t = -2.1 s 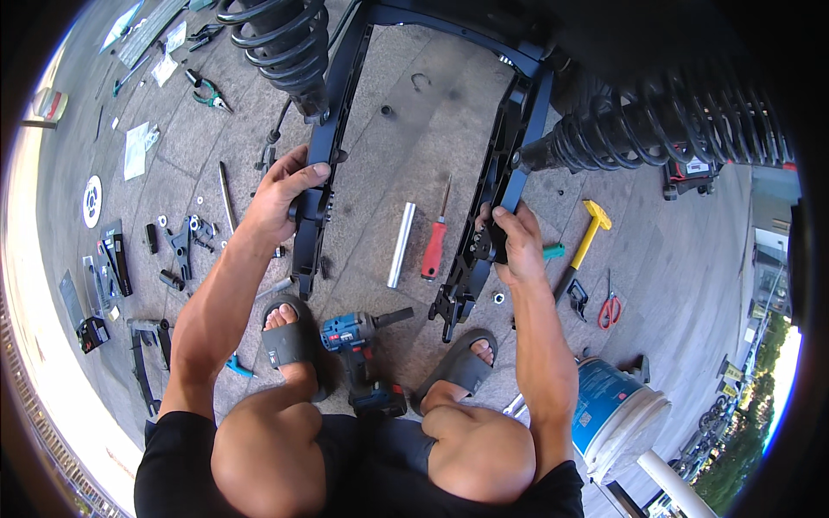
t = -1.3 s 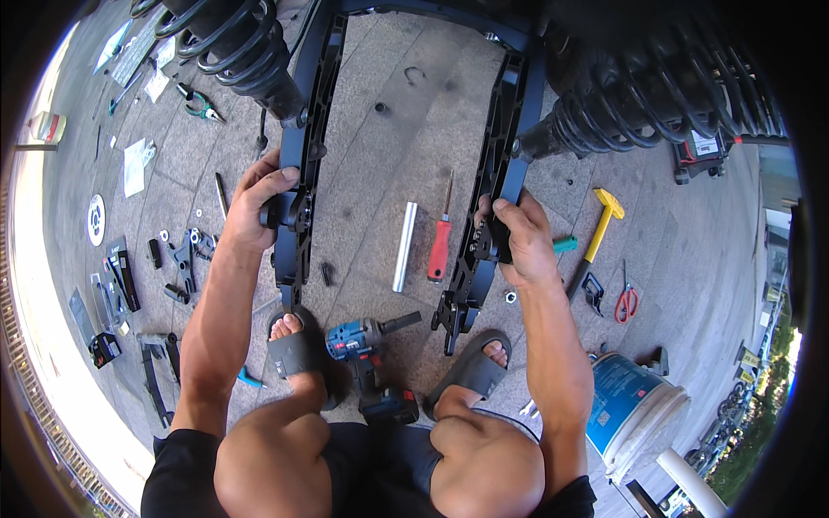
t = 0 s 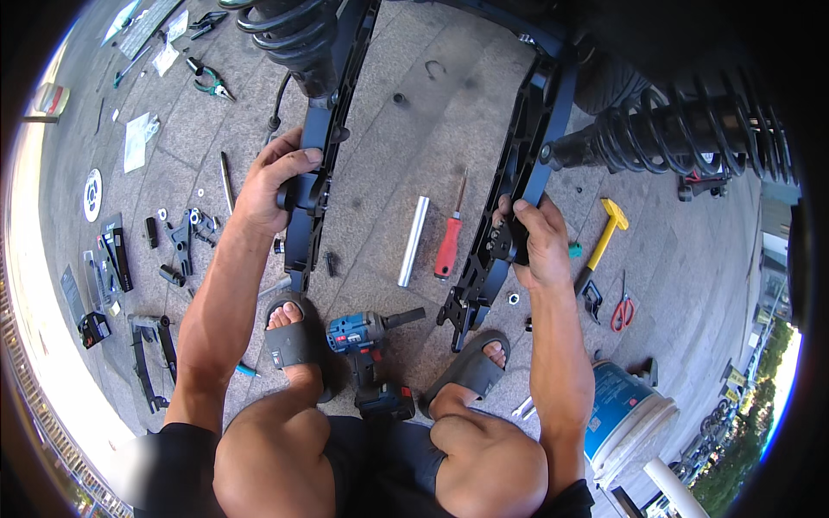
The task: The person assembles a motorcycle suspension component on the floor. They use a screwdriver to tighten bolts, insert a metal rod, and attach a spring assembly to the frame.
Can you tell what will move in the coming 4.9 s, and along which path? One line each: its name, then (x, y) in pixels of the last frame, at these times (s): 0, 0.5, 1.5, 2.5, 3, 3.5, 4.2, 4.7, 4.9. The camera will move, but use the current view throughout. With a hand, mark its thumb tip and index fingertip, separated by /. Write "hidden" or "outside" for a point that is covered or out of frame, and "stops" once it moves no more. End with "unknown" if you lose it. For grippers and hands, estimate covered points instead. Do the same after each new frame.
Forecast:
left hand: (314, 155)/(321, 127) (316, 157)/(325, 129) (316, 155)/(324, 129) (322, 170)/(333, 142) (327, 166)/(339, 142) (324, 165)/(339, 140) (325, 170)/(340, 138) stops
right hand: (519, 201)/(511, 193) (517, 201)/(510, 192) (516, 202)/(509, 191) (514, 211)/(509, 200) (521, 211)/(515, 198) stops

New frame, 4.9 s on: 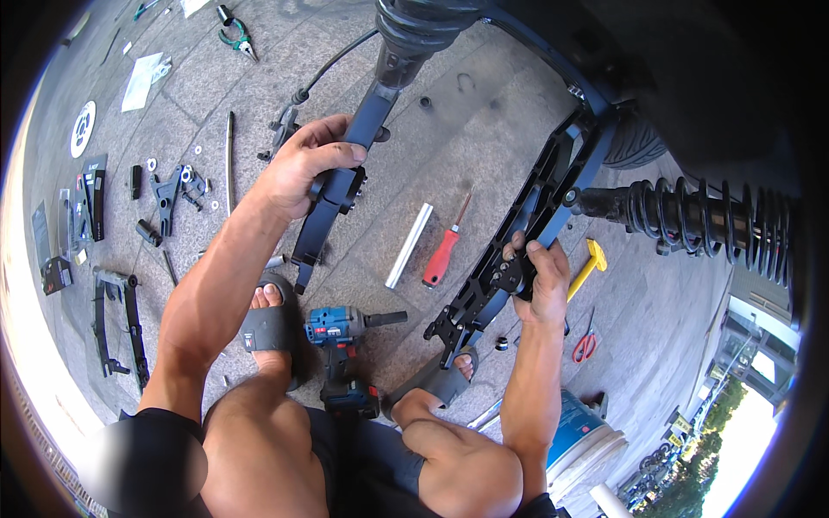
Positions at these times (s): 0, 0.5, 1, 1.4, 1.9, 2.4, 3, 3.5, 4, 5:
black motorcycle swingarm: (547, 202) (547, 198) (545, 192) (546, 193) (547, 193) (546, 193) (545, 193) (545, 193) (548, 195) (506, 235)
left hand: (358, 161)/(374, 129) (361, 160)/(377, 134) (362, 163)/(378, 128) (365, 163)/(378, 132) (363, 163)/(377, 132) (365, 162)/(376, 132) (366, 163)/(377, 129) (365, 162)/(375, 130) (362, 161)/(372, 126) (331, 250)/(342, 214)
right hand: (533, 242)/(527, 227) (529, 245)/(527, 229) (527, 244)/(525, 228) (529, 243)/(528, 227) (527, 243)/(525, 228) (527, 243)/(525, 225) (525, 244)/(524, 227) (525, 243)/(523, 226) (522, 242)/(523, 228) (474, 298)/(475, 284)

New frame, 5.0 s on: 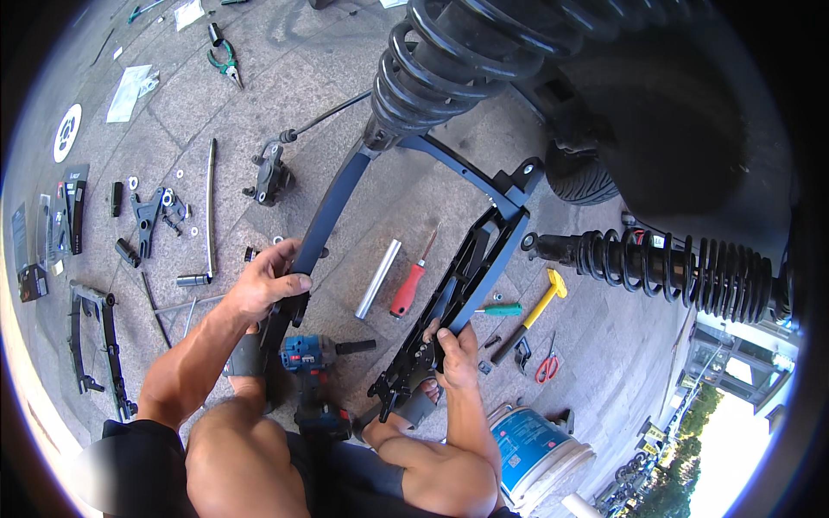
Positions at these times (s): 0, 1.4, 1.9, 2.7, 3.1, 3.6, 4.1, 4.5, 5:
black motorcycle swingarm: (469, 275) (418, 335) (351, 344) (357, 317) (357, 317) (397, 327) stops
small black bushing: (251, 254) (251, 254) (251, 254) (250, 255) (321, 201) hidden hidden hidden hidden
small metal spacer ring: (277, 241) (277, 241) (277, 241) (314, 225) (337, 215) hidden hidden hidden hidden
left hand: (310, 285)/(319, 251) (302, 328)/(303, 310) (249, 270)/(245, 242) (259, 262)/(259, 242) (325, 216)/(328, 189) (381, 181)/(393, 166) (378, 171)/(384, 161) stops
right hand: (439, 328)/(440, 315) (415, 364)/(412, 358) (303, 265)/(302, 256) (288, 261)/(291, 263) (347, 225)/(351, 210) (396, 186)/(405, 185) (402, 184)/(394, 186) stops

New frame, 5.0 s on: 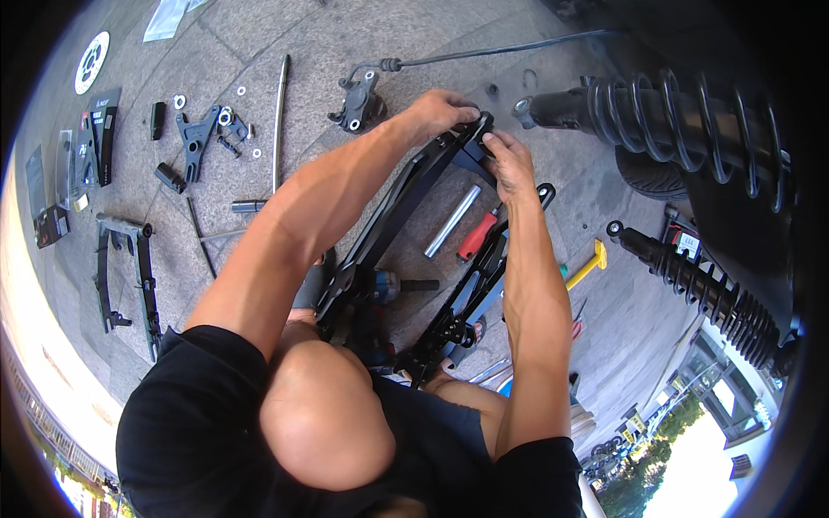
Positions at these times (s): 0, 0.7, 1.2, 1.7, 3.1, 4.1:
left hand: (477, 114)/(475, 110) (474, 107)/(478, 116) (476, 104)/(477, 118) (479, 101)/(475, 121) (473, 115)/(470, 136) (473, 118)/(480, 111)
right hand: (486, 135)/(478, 131) (474, 134)/(479, 129) (481, 130)/(484, 126) (492, 128)/(491, 134) (471, 112)/(479, 122) (475, 118)/(492, 128)

